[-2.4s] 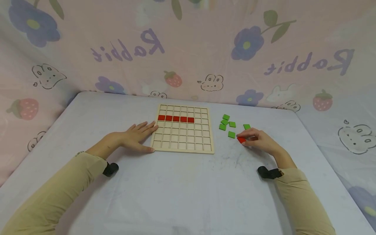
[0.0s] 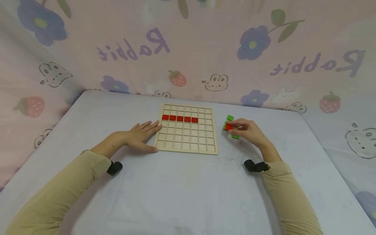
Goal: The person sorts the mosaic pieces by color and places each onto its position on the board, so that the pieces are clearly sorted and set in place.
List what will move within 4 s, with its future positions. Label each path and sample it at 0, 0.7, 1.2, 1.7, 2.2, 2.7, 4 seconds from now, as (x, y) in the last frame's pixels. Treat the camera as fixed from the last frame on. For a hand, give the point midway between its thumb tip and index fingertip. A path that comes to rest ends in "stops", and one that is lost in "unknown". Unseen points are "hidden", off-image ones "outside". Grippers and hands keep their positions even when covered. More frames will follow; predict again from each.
red square mosaic tile: (229, 127) (220, 125) (214, 122) (210, 120) (206, 119) (203, 120) (202, 121)
right hand: (230, 128) (221, 125) (216, 123) (211, 121) (207, 119) stops

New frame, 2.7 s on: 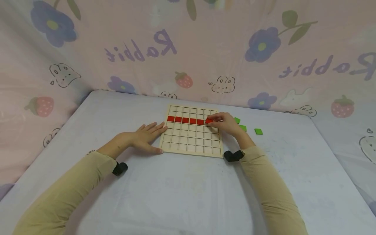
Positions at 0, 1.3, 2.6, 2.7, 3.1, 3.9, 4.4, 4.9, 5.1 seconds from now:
right hand: (210, 121) (213, 122) (228, 124) (229, 124) (232, 126) (236, 129) stops

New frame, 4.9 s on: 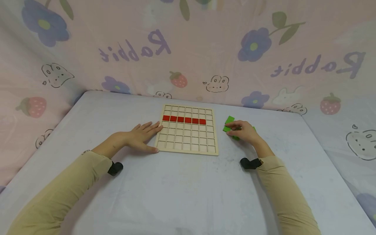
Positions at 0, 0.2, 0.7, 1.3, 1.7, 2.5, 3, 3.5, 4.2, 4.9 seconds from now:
green square mosaic tile: (226, 129) (226, 129) (223, 127) (217, 123) (211, 121) (201, 121) (195, 121) (189, 122) (180, 122) (171, 123)
right hand: (229, 129) (229, 129) (225, 127) (219, 123) (213, 121) (202, 121) (196, 121) (190, 122) (180, 123) (172, 123)

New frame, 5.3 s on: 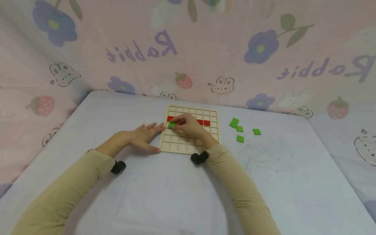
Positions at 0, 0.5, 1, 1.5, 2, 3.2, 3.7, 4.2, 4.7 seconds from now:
right hand: (173, 125) (172, 125) (172, 125) (172, 125) (175, 125) (198, 124) (204, 124) (212, 123) (219, 123)

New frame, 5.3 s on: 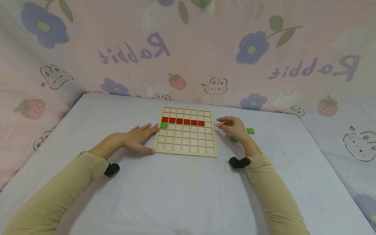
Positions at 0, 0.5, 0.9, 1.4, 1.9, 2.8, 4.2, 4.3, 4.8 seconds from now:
green square mosaic tile: (227, 124) (227, 124) (227, 124) (227, 124) (225, 126) (224, 125) (213, 119) (212, 118) (204, 118)
right hand: (220, 123) (225, 124) (228, 124) (229, 125) (228, 126) (227, 125) (215, 119) (214, 119) (207, 118)

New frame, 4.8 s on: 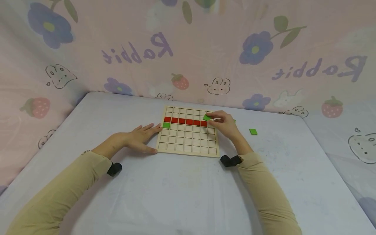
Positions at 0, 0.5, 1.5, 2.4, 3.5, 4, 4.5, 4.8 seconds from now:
green square mosaic tile: (207, 118) (199, 118) (186, 120) (177, 124) (173, 126) stops
right hand: (209, 119) (201, 119) (187, 120) (178, 124) (176, 127) (179, 125) (184, 123) (189, 123)

